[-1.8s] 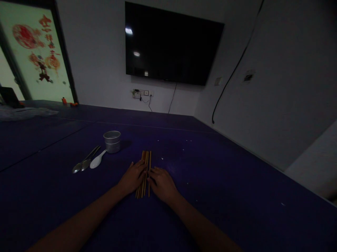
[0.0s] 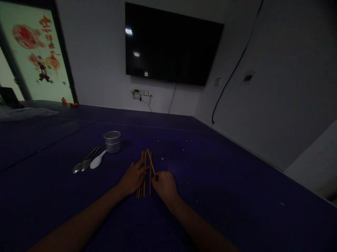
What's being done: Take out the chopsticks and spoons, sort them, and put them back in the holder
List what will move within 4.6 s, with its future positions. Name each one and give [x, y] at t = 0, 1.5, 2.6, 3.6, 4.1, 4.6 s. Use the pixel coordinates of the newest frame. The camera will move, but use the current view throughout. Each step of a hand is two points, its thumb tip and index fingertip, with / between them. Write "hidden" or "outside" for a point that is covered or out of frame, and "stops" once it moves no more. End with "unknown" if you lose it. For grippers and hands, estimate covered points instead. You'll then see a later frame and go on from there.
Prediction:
right hand: [156, 177]/[154, 181] [153, 177]/[152, 179] [154, 174]/[147, 170] [152, 178]/[145, 178] unknown

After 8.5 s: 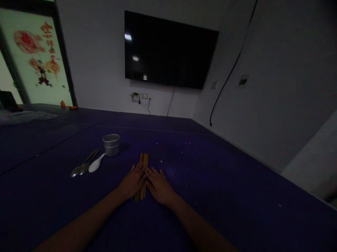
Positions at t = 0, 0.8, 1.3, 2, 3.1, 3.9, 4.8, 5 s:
white soup spoon: [96, 164] [96, 164] [96, 164] [95, 160] [143, 165] [151, 172] stops
left hand: [145, 176]/[148, 168] [145, 176]/[147, 168] [116, 155]/[114, 155] [100, 159]/[95, 162] [146, 171]/[143, 170] [137, 169]/[136, 163] [138, 173]/[142, 166] [138, 173]/[142, 166]
right hand: [146, 183]/[143, 171] [146, 183]/[143, 171] [150, 177]/[147, 180] [150, 176]/[148, 181] [143, 183]/[145, 182] [152, 175]/[152, 180] [156, 173]/[154, 178] [155, 175]/[155, 169]

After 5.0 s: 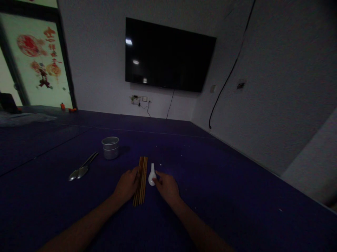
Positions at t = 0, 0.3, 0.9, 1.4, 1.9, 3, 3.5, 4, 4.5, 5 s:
long metal spoon: [88, 165] [88, 165] [88, 165] hidden hidden [145, 170] [146, 173] [150, 174] [152, 176] [154, 173]
left hand: [137, 176]/[142, 169] [138, 176]/[142, 170] [135, 171]/[137, 166] [101, 156]/[97, 158] unknown
right hand: [155, 178]/[155, 173] [153, 179]/[153, 172] [153, 179]/[152, 172] [152, 177]/[152, 171] [153, 177]/[153, 171] [157, 172]/[165, 156] [154, 173]/[152, 171] [166, 169]/[162, 164] [164, 170]/[162, 162] [150, 182]/[146, 174]

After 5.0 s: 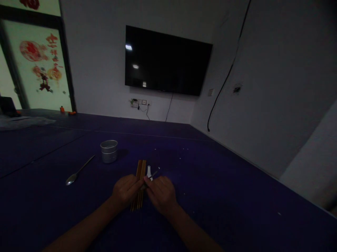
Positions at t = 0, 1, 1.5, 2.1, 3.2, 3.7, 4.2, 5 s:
long metal spoon: [152, 176] [160, 175] [159, 176] [157, 176] stops
long metal spoon: [78, 172] [78, 172] [82, 166] hidden [144, 170] [148, 184] [135, 194] [163, 164]
left hand: [140, 184]/[146, 180] [114, 160]/[115, 157] [84, 167]/[79, 175] [80, 164]/[79, 165] [134, 177]/[141, 174] [139, 184]/[146, 177] [141, 186]/[149, 172] [138, 176]/[142, 174]
right hand: [148, 186]/[144, 178] [163, 177]/[157, 175] [161, 176]/[157, 176] [158, 180]/[156, 183] [158, 176]/[157, 170] [145, 187]/[141, 185] [148, 186]/[143, 179] [162, 172]/[160, 170]

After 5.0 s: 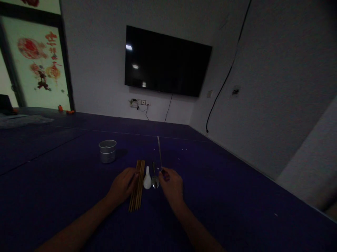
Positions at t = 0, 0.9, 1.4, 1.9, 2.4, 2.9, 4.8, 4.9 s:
long metal spoon: [162, 165] [161, 176] stops
round metal holder cup: [108, 151] [108, 151] [108, 151] [108, 151] [108, 151] [108, 150] [177, 164] hidden
left hand: [137, 176]/[140, 174] [136, 177]/[140, 175] [136, 177]/[140, 175] [136, 177]/[139, 176] [118, 161]/[118, 152] [107, 158]/[108, 148] [135, 176]/[131, 186] [135, 175]/[131, 186]
right hand: [161, 172]/[159, 170] [162, 179]/[162, 186] [162, 177]/[162, 181] [163, 179]/[161, 183] [162, 174]/[160, 179] [155, 176]/[157, 184] [170, 168]/[178, 162] unknown

